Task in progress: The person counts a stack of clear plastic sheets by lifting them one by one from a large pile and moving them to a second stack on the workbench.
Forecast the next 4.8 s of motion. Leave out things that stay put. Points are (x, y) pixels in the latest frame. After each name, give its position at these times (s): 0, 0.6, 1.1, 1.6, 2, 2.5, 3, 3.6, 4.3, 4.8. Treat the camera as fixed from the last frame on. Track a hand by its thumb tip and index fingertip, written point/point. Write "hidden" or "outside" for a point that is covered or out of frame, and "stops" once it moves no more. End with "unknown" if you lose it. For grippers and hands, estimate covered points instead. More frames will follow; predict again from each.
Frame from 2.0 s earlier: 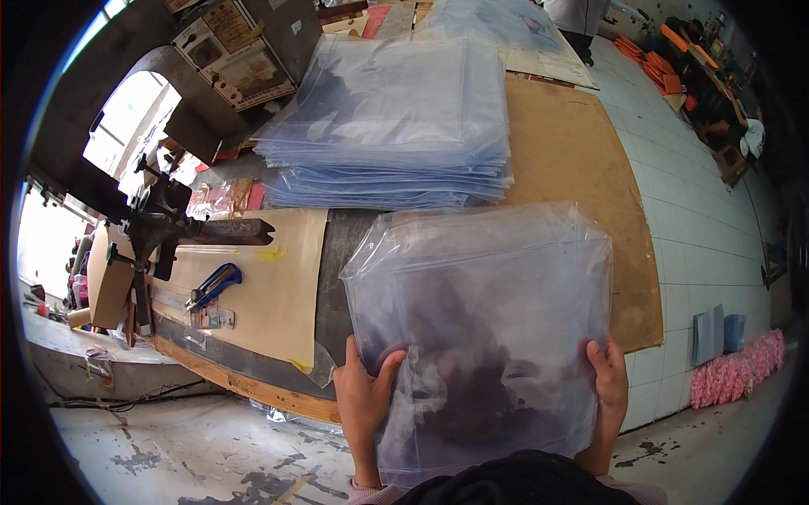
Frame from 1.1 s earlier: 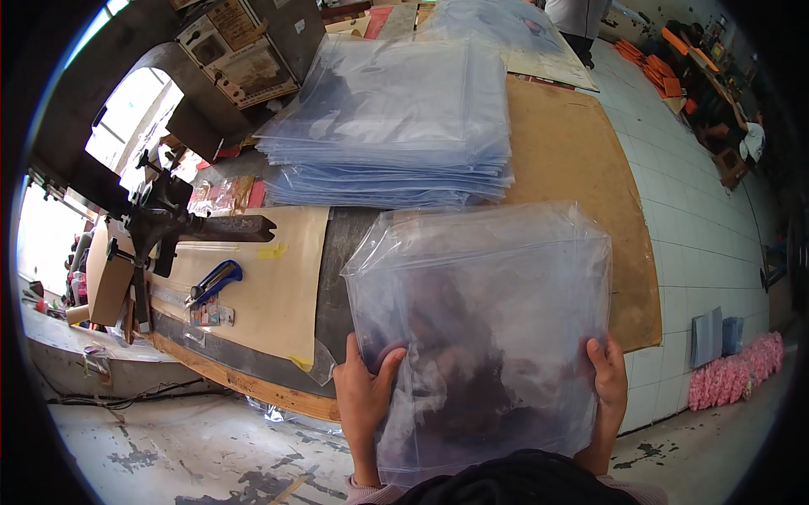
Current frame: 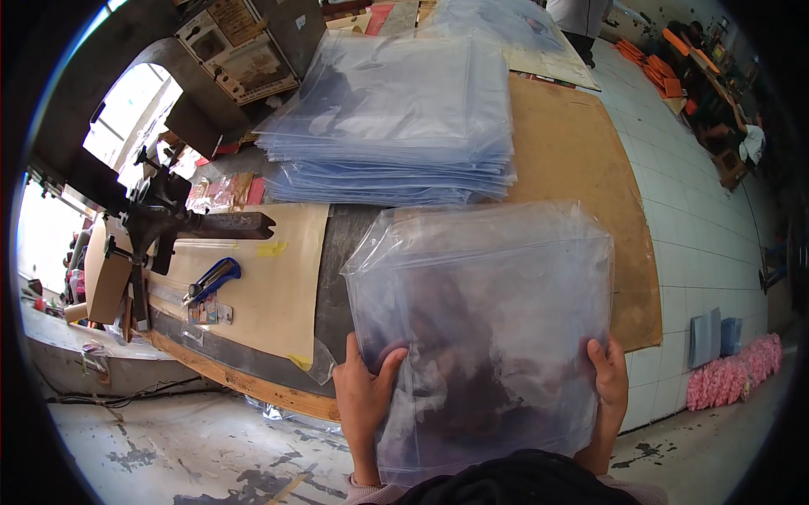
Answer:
left hand: (407, 346)/(372, 344) (408, 346)/(372, 344) (408, 345)/(372, 346) (407, 346)/(372, 347) (406, 349)/(369, 333) (457, 347)/(434, 268) (481, 333)/(456, 271) (479, 333)/(455, 272) unknown

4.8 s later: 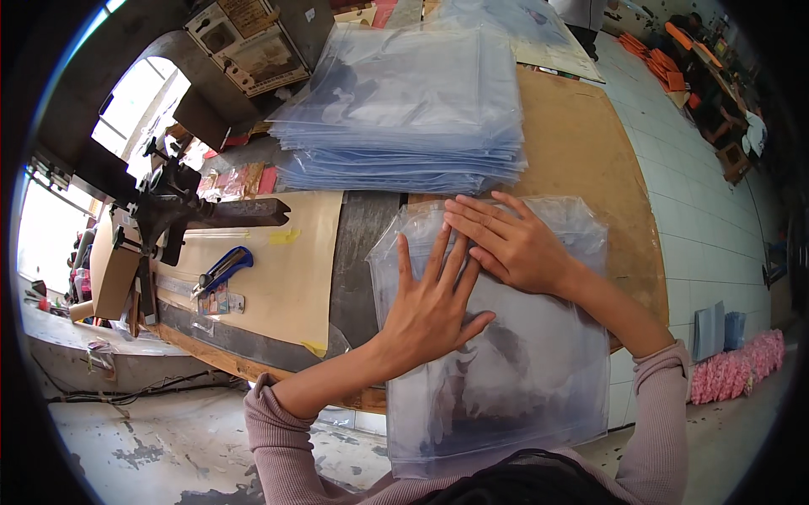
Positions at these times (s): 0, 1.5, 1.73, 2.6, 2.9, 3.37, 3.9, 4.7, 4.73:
batch of clear plastic sheets: (412, 86) (403, 84) (403, 81) (400, 77) (402, 78) (403, 73) stops
left hand: (489, 315)/(469, 257) (432, 142)/(431, 130) (423, 138)/(426, 133) (420, 161)/(441, 146) (416, 162)/(439, 147) (437, 138)/(437, 129) (438, 125)/(436, 122) (375, 102)/(376, 96) (366, 98)/(364, 95)
right hand: (471, 254)/(453, 215) (481, 93)/(484, 102) (480, 119)/(482, 110) (488, 137)/(472, 120) (479, 110)/(472, 105) (483, 104)/(474, 100) (484, 126)/(472, 103) (483, 99)/(477, 101) (484, 98)/(477, 100)

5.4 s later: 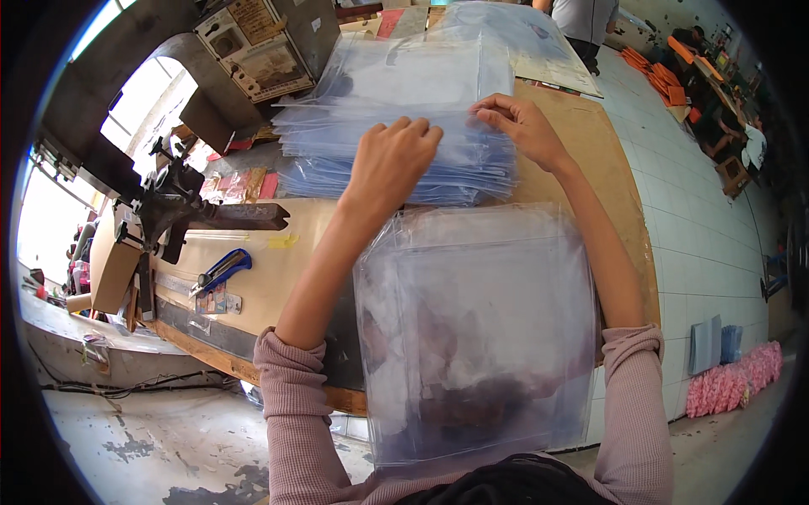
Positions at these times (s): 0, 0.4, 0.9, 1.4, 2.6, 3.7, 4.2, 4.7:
left hand: (432, 148)/(429, 139) (409, 136)/(418, 129) (428, 160)/(431, 144) (428, 136)/(423, 134) (445, 151)/(430, 140) (443, 151)/(435, 148) (433, 140)/(439, 130) (436, 141)/(440, 133)
right hand: (479, 113)/(472, 114) (481, 133)/(472, 117) (483, 126)/(473, 119) (482, 136)/(473, 119) (474, 139)/(468, 120) (480, 116)/(474, 115) (484, 117)/(474, 110) (475, 134)/(469, 117)

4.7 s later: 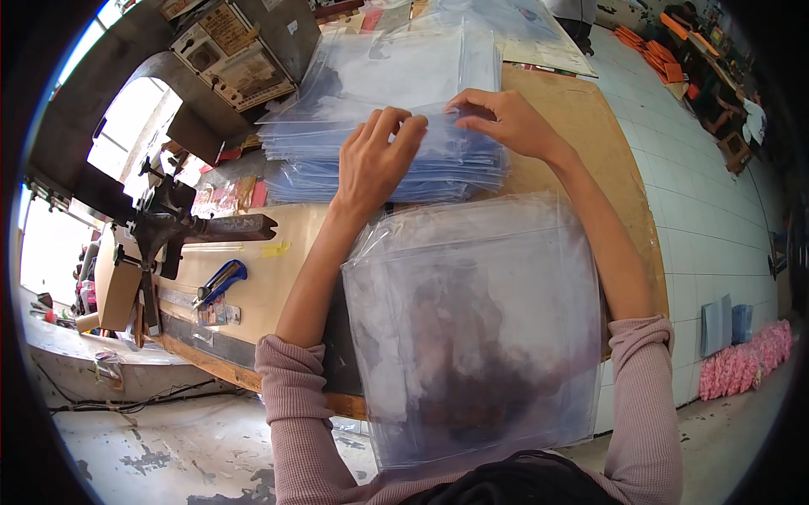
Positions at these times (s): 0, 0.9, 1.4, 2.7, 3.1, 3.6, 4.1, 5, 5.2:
stack of clear plastic sheets: (475, 330) (475, 330) (475, 330) (475, 330) (489, 335) (504, 340) (499, 385) (480, 357) (477, 354)
batch of clear plastic sheets: (392, 78) (390, 76) (390, 77) (375, 46) (391, 119) (398, 123) (488, 270) (549, 311) (553, 318)
left hand: (418, 135)/(422, 127) (436, 152)/(432, 144) (417, 118)/(414, 111) (366, 196)/(342, 175) (371, 282)/(372, 269) (408, 281)/(412, 286) (403, 279)/(413, 267) (395, 274)/(383, 259) (397, 278)/(387, 261)
right hand: (460, 124)/(452, 107) (462, 99)/(454, 84) (457, 120)/(447, 91) (522, 42)/(528, 15) (528, 141)/(514, 101) (535, 159)/(504, 132) (646, 208)/(648, 205) (692, 233)/(670, 213) (679, 323)/(663, 290)

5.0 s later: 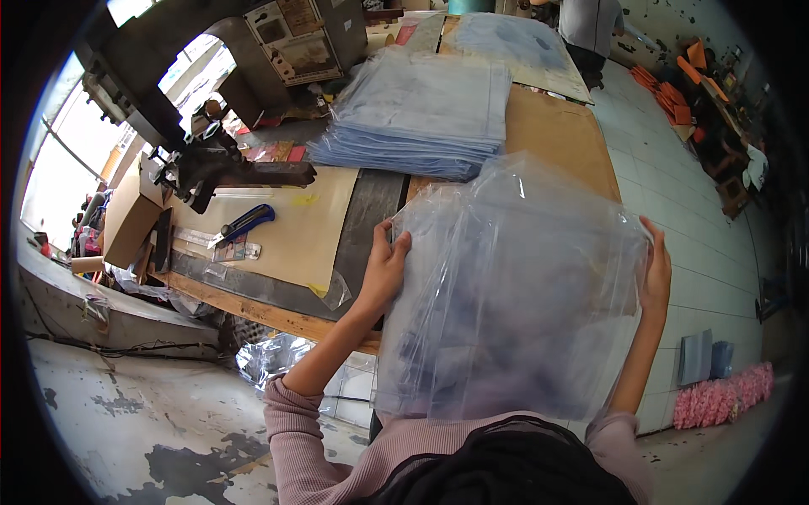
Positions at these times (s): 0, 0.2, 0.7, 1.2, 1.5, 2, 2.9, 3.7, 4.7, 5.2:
stack of clear plastic sheets: (468, 316) (466, 311) (493, 308) (500, 294) (515, 174) (510, 155) (500, 290) (491, 287) (482, 280) (486, 281)
batch of clear plastic sheets: (531, 290) (534, 296) (506, 297) hidden hidden hidden hidden hidden hidden hidden
left hand: (406, 232)/(396, 223) (407, 235)/(399, 225) (372, 258)/(397, 248) (413, 296)/(406, 264) (392, 182)/(384, 140) (369, 195)/(367, 132) (480, 402)/(486, 373) (461, 441)/(479, 427) (456, 353)/(465, 299) (448, 340)/(453, 286)
right hand: (659, 229)/(643, 217) (646, 303)/(635, 284) (583, 324)/(603, 293) (581, 329)/(590, 288) (637, 228)/(644, 190) (601, 232)/(618, 185) (535, 195)/(526, 152) (456, 239)/(442, 189) (375, 252)/(369, 225) (473, 228)/(463, 204)

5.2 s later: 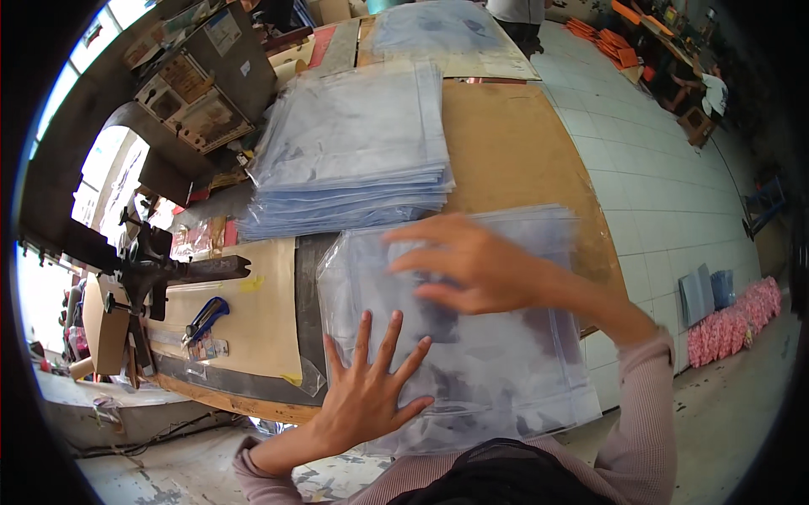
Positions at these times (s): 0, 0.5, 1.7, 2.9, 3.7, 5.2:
left hand: (432, 401)/(422, 345) (472, 272)/(464, 217) (471, 288)/(457, 294) (464, 306)/(449, 316) (460, 311)/(455, 317) (464, 309)/(471, 284)
right hand: (425, 292)/(408, 270) (527, 253)/(548, 233) (554, 297)/(564, 283) (569, 249)/(569, 211) (544, 234)/(556, 203) (552, 313)/(563, 307)

